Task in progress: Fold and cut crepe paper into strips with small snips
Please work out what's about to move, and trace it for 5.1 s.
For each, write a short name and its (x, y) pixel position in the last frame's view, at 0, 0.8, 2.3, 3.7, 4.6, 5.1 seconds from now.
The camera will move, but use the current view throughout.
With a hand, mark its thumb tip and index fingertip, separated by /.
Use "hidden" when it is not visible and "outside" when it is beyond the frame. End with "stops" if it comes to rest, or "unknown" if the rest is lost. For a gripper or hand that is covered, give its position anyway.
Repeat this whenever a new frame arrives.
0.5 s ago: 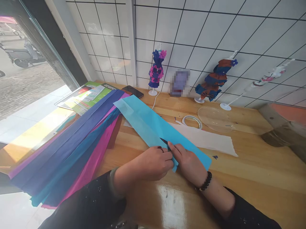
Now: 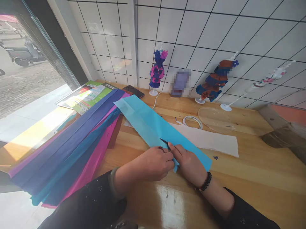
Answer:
small black snips: (167, 144) (171, 147) (173, 144) (162, 141) stops
left hand: (167, 166)/(166, 168) (146, 144)/(154, 141) (151, 133)/(150, 134) (151, 136)/(151, 134) stops
right hand: (179, 154)/(168, 144) (176, 156)/(172, 145) (177, 152)/(174, 141) (166, 147)/(164, 137) (170, 147)/(164, 138) (172, 148)/(163, 138)

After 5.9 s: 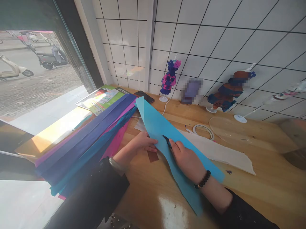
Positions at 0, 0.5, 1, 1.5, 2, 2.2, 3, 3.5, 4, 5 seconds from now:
light blue crepe paper sheet: (168, 137) (168, 137) (168, 138) (168, 137) (168, 136) (167, 136) (166, 135) (166, 135) (167, 136) (174, 147)
small black snips: (169, 143) (168, 143) (168, 143) (168, 143) (165, 139) (165, 138) (163, 137) (164, 138) (168, 140) (220, 169)
left hand: (161, 142)/(160, 139) (161, 142)/(160, 140) (161, 143)/(160, 140) (161, 142)/(160, 140) (161, 142)/(160, 140) (161, 142)/(160, 140) (161, 142)/(161, 140) (161, 143)/(161, 140) (161, 143)/(160, 141) (153, 130)/(152, 127)
right hand: (173, 150)/(170, 140) (174, 150)/(170, 140) (174, 149)/(170, 140) (173, 149)/(170, 140) (171, 146)/(167, 136) (170, 144)/(166, 135) (171, 144)/(165, 135) (172, 144)/(165, 135) (171, 147)/(170, 137) (220, 173)/(219, 161)

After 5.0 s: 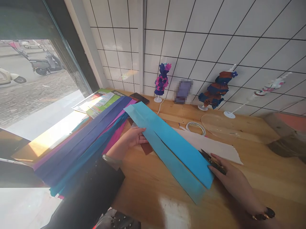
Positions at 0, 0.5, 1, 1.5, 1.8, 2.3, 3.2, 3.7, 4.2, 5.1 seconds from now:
light blue crepe paper sheet: (168, 144) (195, 163) (189, 157) (183, 149) (183, 148) (183, 147) stops
small black snips: (211, 161) (207, 161) (203, 162) (187, 156) (188, 157) (183, 154) (180, 153) stops
left hand: (148, 129)/(148, 126) (155, 134)/(154, 135) (170, 147)/(166, 140) (169, 148)/(168, 151) stops

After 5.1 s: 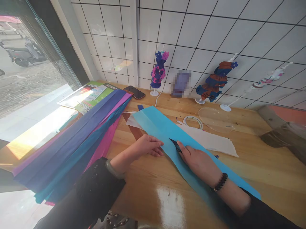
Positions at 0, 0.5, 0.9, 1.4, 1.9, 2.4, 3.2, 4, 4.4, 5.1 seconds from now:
small black snips: (176, 146) (171, 141) (171, 141) (171, 141) (171, 140) (172, 141) (168, 138) (168, 138) (166, 136) (165, 137)
left hand: (166, 143)/(165, 146) (166, 143)/(165, 147) (166, 143)/(165, 147) (166, 143)/(165, 146) (166, 143)/(165, 147) (163, 142)/(164, 141) (156, 135)/(156, 138) stops
right hand: (181, 154)/(178, 143) (181, 149)/(173, 139) (181, 148)/(173, 138) (183, 149)/(173, 139) (183, 149)/(172, 139) (176, 149)/(173, 139) (176, 145)/(169, 136) (171, 145)/(169, 134) (170, 144)/(167, 133) (176, 145)/(167, 135)

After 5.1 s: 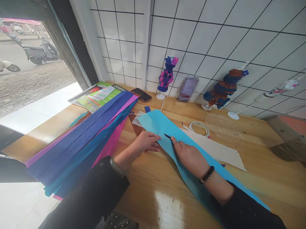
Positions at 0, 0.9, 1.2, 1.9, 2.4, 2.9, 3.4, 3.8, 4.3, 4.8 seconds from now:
light blue crepe paper sheet: (185, 142) (184, 142) (183, 141) (181, 140) (181, 139) (180, 163) (179, 164) stops
small black snips: (171, 141) (170, 139) (167, 137) (166, 136) (166, 136) (166, 137) (163, 132) (162, 131) stops
left hand: (162, 136)/(162, 140) (163, 137)/(162, 140) (162, 137)/(162, 140) (163, 137)/(162, 140) (163, 136)/(162, 140) (156, 134)/(156, 131) stops
right hand: (181, 149)/(173, 139) (172, 146)/(171, 136) (171, 143)/(169, 134) (175, 144)/(168, 133) (174, 144)/(167, 134) (169, 143)/(168, 133) (165, 138)/(165, 129) (164, 137)/(163, 128) stops

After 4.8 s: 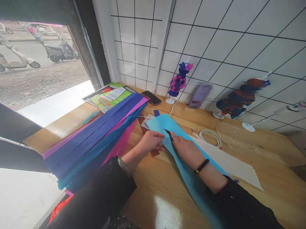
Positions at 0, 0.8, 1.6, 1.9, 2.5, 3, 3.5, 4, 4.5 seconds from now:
light blue crepe paper sheet: (187, 172) (187, 173) (185, 171) (184, 170) (184, 169) (184, 169) (183, 169) (182, 167) (181, 165)
small black snips: (170, 136) (170, 136) (167, 132) (166, 131) (166, 131) (166, 131) (165, 131) (163, 129) (162, 128)
left hand: (164, 140)/(166, 138) (164, 135)/(163, 132) (161, 134)/(161, 133) (161, 134)/(162, 133) (162, 134)/(162, 133) (162, 134)/(162, 133) (158, 130)/(157, 127) stops
right hand: (174, 143)/(172, 133) (173, 143)/(171, 134) (169, 139)/(169, 130) (168, 138)/(168, 129) (169, 137)/(168, 128) (171, 138)/(167, 129) (167, 137)/(167, 129) (165, 135)/(165, 126) (164, 134)/(164, 125)

